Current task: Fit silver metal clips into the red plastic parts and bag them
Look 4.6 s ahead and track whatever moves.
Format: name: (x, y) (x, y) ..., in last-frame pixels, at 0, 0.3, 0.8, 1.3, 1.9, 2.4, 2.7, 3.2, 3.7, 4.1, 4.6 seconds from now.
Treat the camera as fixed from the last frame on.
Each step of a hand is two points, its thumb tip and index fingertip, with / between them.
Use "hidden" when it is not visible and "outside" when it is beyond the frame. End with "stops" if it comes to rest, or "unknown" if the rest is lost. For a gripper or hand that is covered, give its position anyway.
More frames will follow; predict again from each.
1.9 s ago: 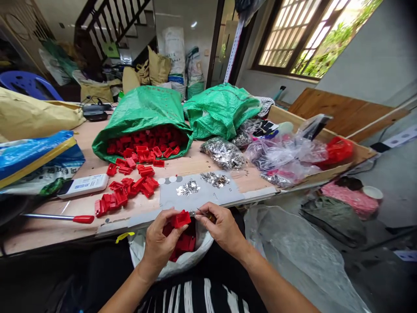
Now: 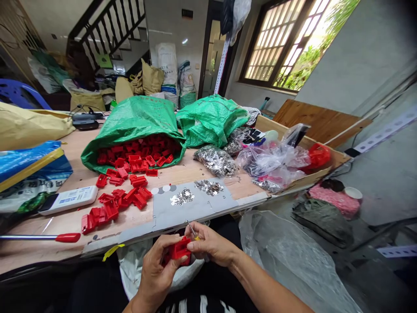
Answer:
red plastic part: (180, 249) (175, 242) (164, 232) (165, 233) (167, 232) (167, 219) (168, 217) (170, 219) (171, 220) (171, 222) (171, 225)
small yellow-handled screwdriver: (195, 237) (192, 233) hidden hidden hidden (193, 213) (184, 223) (190, 220) (182, 229) (185, 230) (189, 226)
left hand: (181, 254)/(180, 241) (177, 246)/(171, 235) (166, 235)/(158, 226) (168, 237)/(161, 227) (169, 235)/(162, 225) (167, 220)/(165, 205) (168, 218)/(166, 203) (171, 223)/(169, 209) (173, 223)/(170, 211) (173, 225)/(169, 212) (174, 228)/(168, 210)
right hand: (189, 248)/(188, 237) (185, 240)/(185, 233) (192, 200)/(192, 200) (193, 200)/(192, 200) (197, 197)/(196, 199) (185, 215)/(185, 218) (181, 224)/(174, 226) (179, 230)/(180, 222) (180, 232)/(175, 232) (179, 233)/(178, 234) (179, 237)/(180, 231)

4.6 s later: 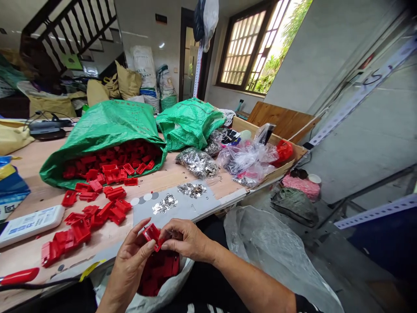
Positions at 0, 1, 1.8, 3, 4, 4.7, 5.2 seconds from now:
red plastic part: (152, 236) (146, 228) (147, 230) (147, 240) hidden hidden hidden
red plastic part: hidden hidden hidden hidden hidden (128, 252) (138, 261)
small yellow-handled screwdriver: (171, 234) (167, 224) (159, 231) (160, 237) hidden (148, 241) (185, 207)
left hand: (155, 239)/(149, 220) (152, 233)/(152, 219) (151, 234)/(153, 222) (141, 235)/(145, 233) (156, 263)/(156, 255) (132, 267)/(122, 246) (144, 261)/(142, 244)
right hand: (161, 248)/(162, 241) (165, 229)/(161, 227) (161, 230)/(158, 233) (156, 245)/(147, 236) (136, 229)/(126, 224) (135, 249)/(136, 250) (178, 209)/(176, 209)

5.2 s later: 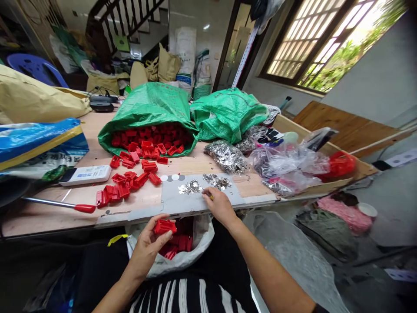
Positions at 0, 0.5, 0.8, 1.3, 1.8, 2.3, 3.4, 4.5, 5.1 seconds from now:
red plastic part: (165, 228) (165, 220) (167, 219) (170, 224) (168, 224) (174, 214) (176, 220) (178, 228) (164, 214)
small yellow-handled screwdriver: (209, 196) (216, 190) (220, 187) (226, 182) (216, 186) (217, 195) (197, 210) (195, 224) (195, 200)
left hand: (171, 230)/(169, 216) (170, 221)/(166, 206) (170, 221)/(167, 204) (170, 223)/(167, 206) (170, 222)/(167, 208) (179, 219)/(173, 205) (182, 225)/(179, 211) (181, 233)/(178, 220) (169, 216)/(163, 207)
right hand: (203, 196)/(201, 195) (200, 190)/(200, 190) (200, 190)/(199, 190) (222, 183)/(221, 183) (214, 186)/(213, 186) (207, 193)/(207, 193) (185, 215)/(190, 214) (188, 229)/(189, 225) (187, 191)/(187, 191)

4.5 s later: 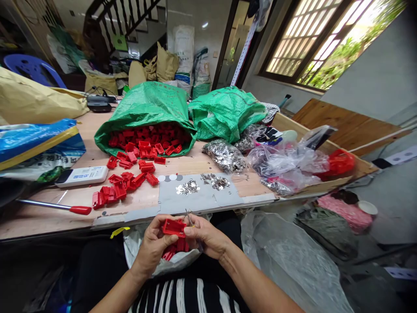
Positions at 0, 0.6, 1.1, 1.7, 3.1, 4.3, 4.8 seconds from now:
red plastic part: (175, 229) (161, 214) (160, 211) (166, 209) (172, 212) (167, 205) (168, 205)
small yellow-handled screwdriver: (192, 225) (192, 201) (193, 187) (183, 210) (187, 215) (180, 209) (176, 209)
left hand: (178, 234)/(174, 220) (165, 216)/(160, 208) (163, 211)/(160, 202) (166, 210)/(164, 193) (172, 213)/(172, 198) (171, 210)/(173, 200) (171, 209)/(173, 201)
right hand: (184, 230)/(186, 225) (185, 191)/(184, 191) (188, 187)/(188, 188) (180, 213)/(174, 215) (182, 219)/(180, 217) (181, 209)/(177, 209) (178, 209)/(176, 210)

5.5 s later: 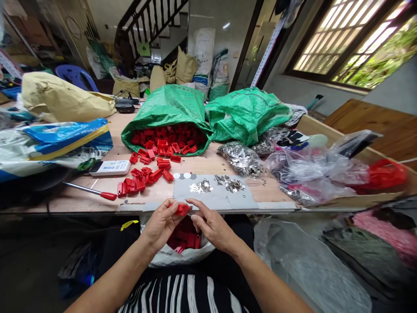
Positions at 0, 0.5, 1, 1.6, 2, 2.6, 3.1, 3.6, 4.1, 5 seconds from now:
red plastic part: hidden hidden hidden hidden hidden (169, 203) (179, 207) (181, 212) (183, 216) (187, 220)
small yellow-handled screwdriver: hidden hidden hidden hidden hidden (210, 197) (210, 205) (212, 209) (200, 216) (206, 216)
left hand: (179, 203)/(176, 206) (178, 205)/(181, 207) (187, 226)/(184, 224) (157, 194)/(156, 187) (145, 186)/(141, 171) (180, 210)/(171, 193) (187, 215)/(183, 196) (189, 219)/(181, 203) (189, 221)/(188, 206) (192, 224)/(192, 211)
right hand: (193, 215)/(186, 201) (190, 212)/(182, 209) (206, 208)/(202, 207) (222, 181)/(222, 182) (220, 184)/(218, 181) (201, 197)/(200, 198) (199, 205)/(199, 207) (201, 209)/(201, 210) (196, 215)/(192, 217) (192, 216)/(199, 216)

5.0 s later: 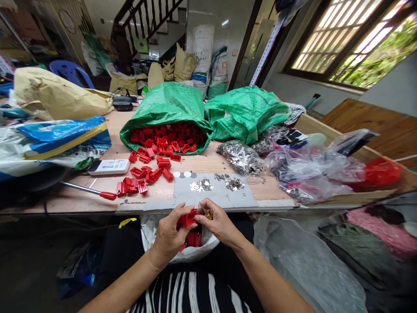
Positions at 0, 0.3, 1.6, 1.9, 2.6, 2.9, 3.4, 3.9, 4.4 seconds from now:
red plastic part: (188, 219) (192, 221) (178, 208) (178, 200) (180, 193) (182, 194) (181, 199) stops
small yellow-handled screwdriver: (207, 215) (207, 215) hidden hidden (199, 195) (196, 199) (196, 199) (193, 204) (191, 204)
left hand: (194, 223)/(193, 210) (197, 226)/(198, 213) (183, 211)/(177, 203) (181, 202)/(177, 193) (181, 194)/(179, 182) (183, 196)/(183, 183) (185, 204)/(185, 192) (185, 205)/(190, 193) (185, 205)/(189, 194)
right hand: (194, 215)/(201, 214) (197, 218)/(203, 215) (194, 188)/(192, 188) (199, 182)/(196, 181) (189, 197)/(190, 199) (191, 203)/(189, 202) (198, 202)/(190, 197) (195, 206)/(190, 204) (194, 205)/(190, 206)

